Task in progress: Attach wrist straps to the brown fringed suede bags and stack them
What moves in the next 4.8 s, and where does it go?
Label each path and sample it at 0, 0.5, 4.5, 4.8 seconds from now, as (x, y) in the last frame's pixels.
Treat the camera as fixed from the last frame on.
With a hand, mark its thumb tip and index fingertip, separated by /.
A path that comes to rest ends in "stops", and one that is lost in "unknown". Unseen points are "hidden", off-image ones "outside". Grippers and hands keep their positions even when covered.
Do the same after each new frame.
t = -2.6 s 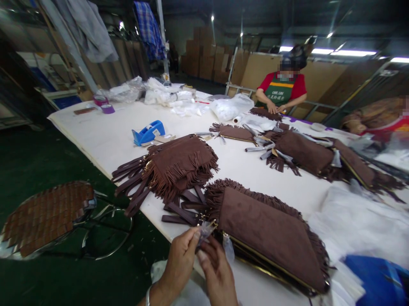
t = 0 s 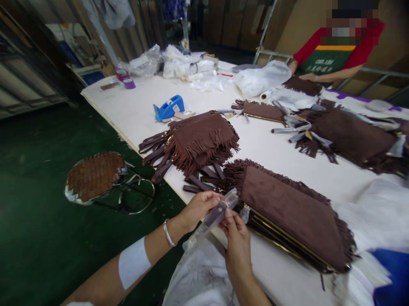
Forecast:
brown wrist strap in clear plastic sleeve: (208, 223) (213, 220) (213, 238) (210, 233)
left hand: (223, 198)/(225, 201) (229, 200)/(226, 204) (232, 213)/(228, 211) (231, 212)/(229, 211)
right hand: (228, 214)/(223, 212) (232, 212)/(232, 210) unknown

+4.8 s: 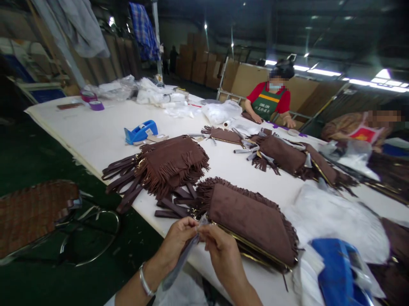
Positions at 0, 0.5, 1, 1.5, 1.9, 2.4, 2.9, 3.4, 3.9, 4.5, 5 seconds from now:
brown wrist strap in clear plastic sleeve: (182, 258) (183, 251) (182, 256) (182, 259) (184, 254) (190, 247) (190, 246) (191, 247) (187, 259) (193, 252) (189, 259)
right hand: (207, 236)/(197, 236) (208, 235)/(196, 229) (209, 235)/(198, 229) (208, 236)/(202, 223) (204, 238)/(200, 237) (203, 237)/(200, 238) (204, 237)/(200, 239) (202, 232)/(198, 242) (201, 237)/(198, 243) (203, 238)/(198, 236) (204, 238)/(197, 239)

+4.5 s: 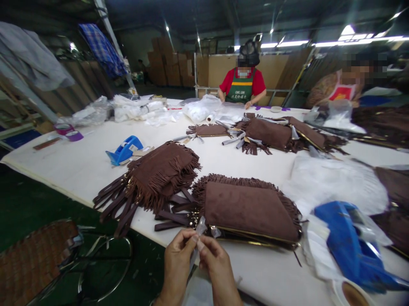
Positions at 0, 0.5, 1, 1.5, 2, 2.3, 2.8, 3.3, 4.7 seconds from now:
brown wrist strap in clear plastic sleeve: (193, 259) (190, 268) (196, 270) (197, 269) (196, 274) (197, 273) (194, 273) (196, 270) (186, 278)
left hand: (198, 237)/(197, 237) (197, 233)/(199, 238) (196, 236)/(195, 239) (198, 235)/(199, 240) (201, 242)/(205, 240) (201, 242)/(204, 240) (204, 246)/(206, 242) (200, 240)/(203, 241) (196, 255)/(203, 255)
right hand: (200, 242)/(197, 240) (201, 241)/(197, 243) (203, 240)/(200, 243) (202, 241)/(200, 244) (204, 243)/(201, 245) (205, 243)/(202, 246) (205, 241)/(207, 246) (207, 241)/(210, 243) (233, 257)/(231, 258)

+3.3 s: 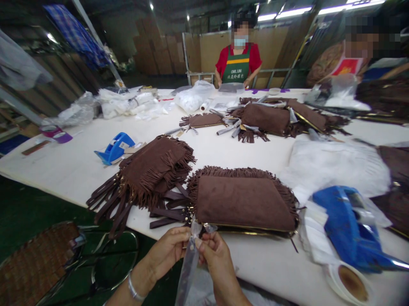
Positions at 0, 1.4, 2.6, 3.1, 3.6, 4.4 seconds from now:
brown fringed suede bag: (243, 201) (243, 201) (250, 201) (296, 163) hidden hidden
brown wrist strap in clear plastic sleeve: (187, 269) (178, 277) hidden (283, 211) hidden hidden
brown fringed suede bag: hidden hidden hidden (257, 190) (257, 190) (240, 198)
left hand: (192, 237)/(195, 238) (187, 253)/(195, 252) unknown
right hand: (198, 239)/(204, 239) (225, 254)/(224, 252) (269, 206)/(262, 206) (365, 148)/(354, 146) outside (252, 217)/(245, 206)

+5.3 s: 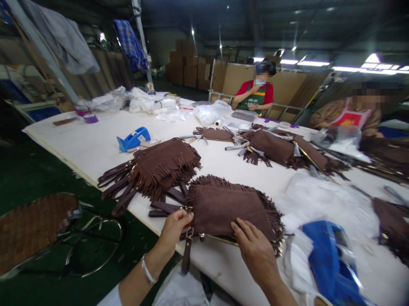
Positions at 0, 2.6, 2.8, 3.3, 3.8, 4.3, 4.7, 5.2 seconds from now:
small clear plastic sleeve: hidden hidden hidden (303, 266) (305, 260) (319, 285) (298, 298) (222, 279)
right hand: (241, 237)/(233, 225) (313, 271)/(310, 275) (312, 270)/(313, 276) (309, 261)/(317, 277) (319, 272)/(313, 276) (341, 301)/outside outside (228, 270)/(231, 284)

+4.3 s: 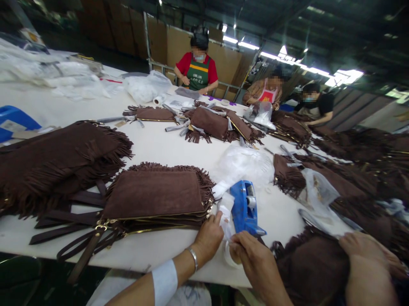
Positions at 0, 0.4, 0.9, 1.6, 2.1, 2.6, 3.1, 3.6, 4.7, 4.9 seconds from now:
small clear plastic sleeve: (229, 234) (199, 262) (127, 284) (89, 287) (85, 289) (95, 260) (89, 266) (78, 274) (80, 268) (74, 267)
left hand: (221, 228)/(227, 221) (189, 253)/(194, 232) (123, 284)/(117, 301) (68, 297)/outside (77, 293)/outside (77, 280)/(77, 287) (68, 281)/(82, 281) (58, 287)/(75, 286) (63, 283)/(81, 271) (65, 282)/(82, 268)
right hand: (237, 242)/(233, 247) (211, 262)/(214, 270) (133, 271)/(141, 281) (104, 268)/(113, 275) (98, 270)/(110, 273) (120, 237)/(128, 233) (109, 227)/(115, 228) (88, 243)/(92, 240) (81, 246)/(92, 241) (83, 246)/(94, 242)

